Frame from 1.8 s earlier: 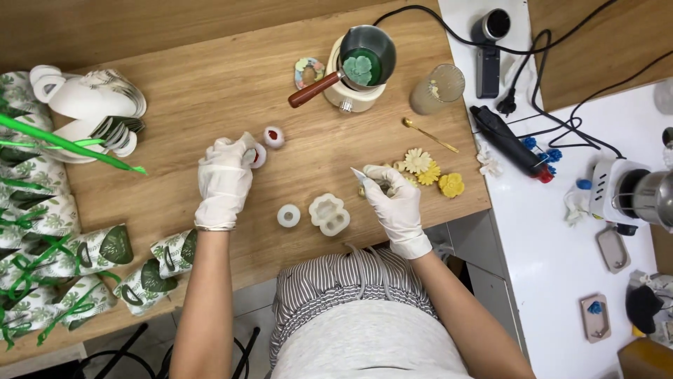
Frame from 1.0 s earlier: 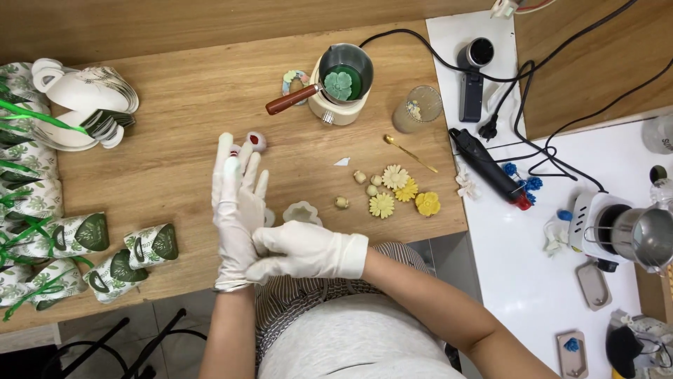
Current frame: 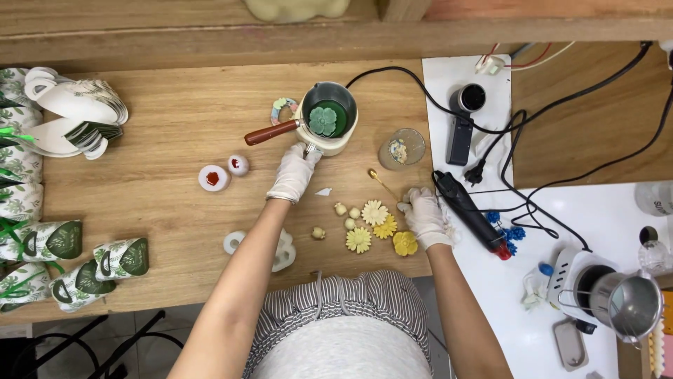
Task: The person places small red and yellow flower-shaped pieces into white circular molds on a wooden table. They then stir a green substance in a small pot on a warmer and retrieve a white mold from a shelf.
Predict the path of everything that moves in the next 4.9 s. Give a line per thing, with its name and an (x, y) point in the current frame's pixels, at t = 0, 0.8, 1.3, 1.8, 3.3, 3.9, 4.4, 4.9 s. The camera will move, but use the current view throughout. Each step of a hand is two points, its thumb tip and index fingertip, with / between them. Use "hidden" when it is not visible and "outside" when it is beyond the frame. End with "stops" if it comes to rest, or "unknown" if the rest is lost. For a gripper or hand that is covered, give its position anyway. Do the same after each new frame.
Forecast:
gold spoon: (387, 186) (377, 142) (317, 113) (320, 111) (331, 112) (340, 107) (332, 112) (332, 110)
left hand: (318, 151)/(307, 148) (268, 218)/(274, 222) (234, 233)/(243, 236) (245, 229)/(249, 230) (256, 242)/(253, 234) stops
right hand: (402, 206)/(411, 198) (377, 139)/(380, 123) (328, 115)/(326, 113) (329, 109)/(331, 109) (346, 108)/(337, 108) (349, 101)/(344, 95) (346, 111)/(338, 107) (348, 108)/(338, 109)

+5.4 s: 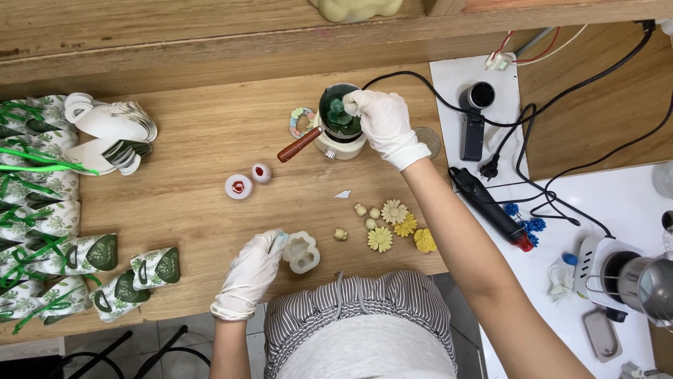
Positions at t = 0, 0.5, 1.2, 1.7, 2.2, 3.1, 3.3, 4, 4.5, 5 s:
right hand: (358, 106)/(350, 107) (352, 103)/(346, 102) (351, 103)/(349, 105) (358, 104)/(351, 102) (362, 107)/(354, 102) (356, 111)/(350, 106) (349, 112)/(346, 107) (350, 105)/(340, 102) (341, 105)/(340, 103) (342, 106)/(343, 104)

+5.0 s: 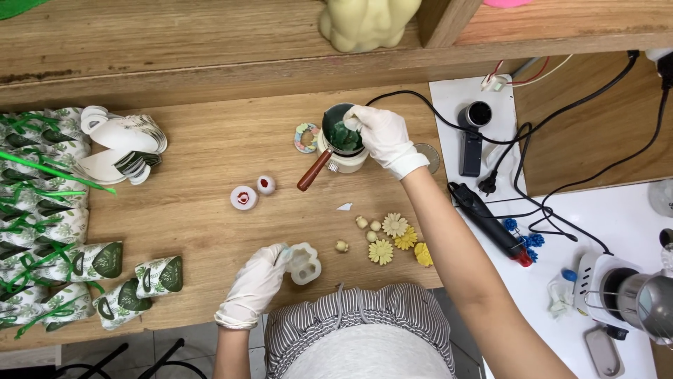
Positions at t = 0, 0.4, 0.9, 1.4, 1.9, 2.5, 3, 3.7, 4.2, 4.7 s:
gold spoon: (345, 123) (343, 119) (343, 121) (346, 119) (343, 119) (342, 122) (342, 122) (342, 122) (361, 116) (348, 123)
right hand: (346, 122)/(347, 121) (349, 121)/(348, 119) (348, 121)/(347, 116) (352, 118)/(349, 115) (347, 120)/(347, 116) (345, 125)/(345, 125) (346, 123)/(347, 122) (348, 122)/(347, 119) (368, 108)/(365, 103) (357, 124)/(351, 119)

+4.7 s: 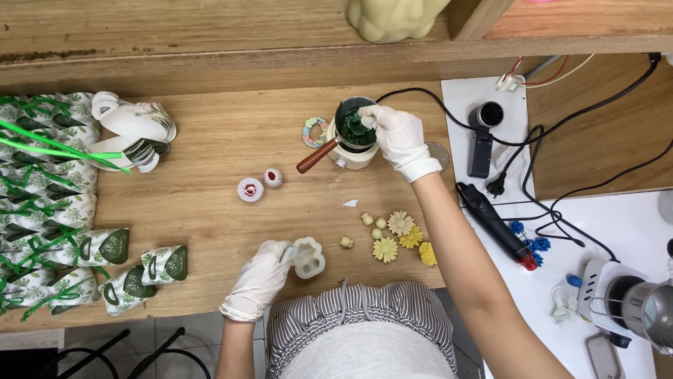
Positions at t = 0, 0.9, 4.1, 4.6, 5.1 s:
large round white silicone mold: hidden hidden (25, 56) (197, 120) (118, 41)
right hand: (368, 120)/(363, 114) (371, 114)/(366, 110) (235, 99)/outside (315, 185)/(299, 107) (296, 101)/(281, 30)

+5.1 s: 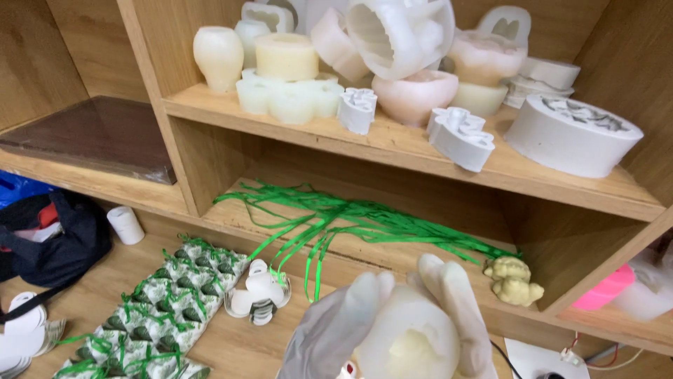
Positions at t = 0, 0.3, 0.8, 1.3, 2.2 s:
large round white silicone mold: (408, 339) (400, 320) outside outside outside
left hand: (393, 355)/(365, 274) (411, 350)/(375, 281) outside outside outside
right hand: (463, 378)/(441, 325) (385, 356)/(427, 268) outside outside outside

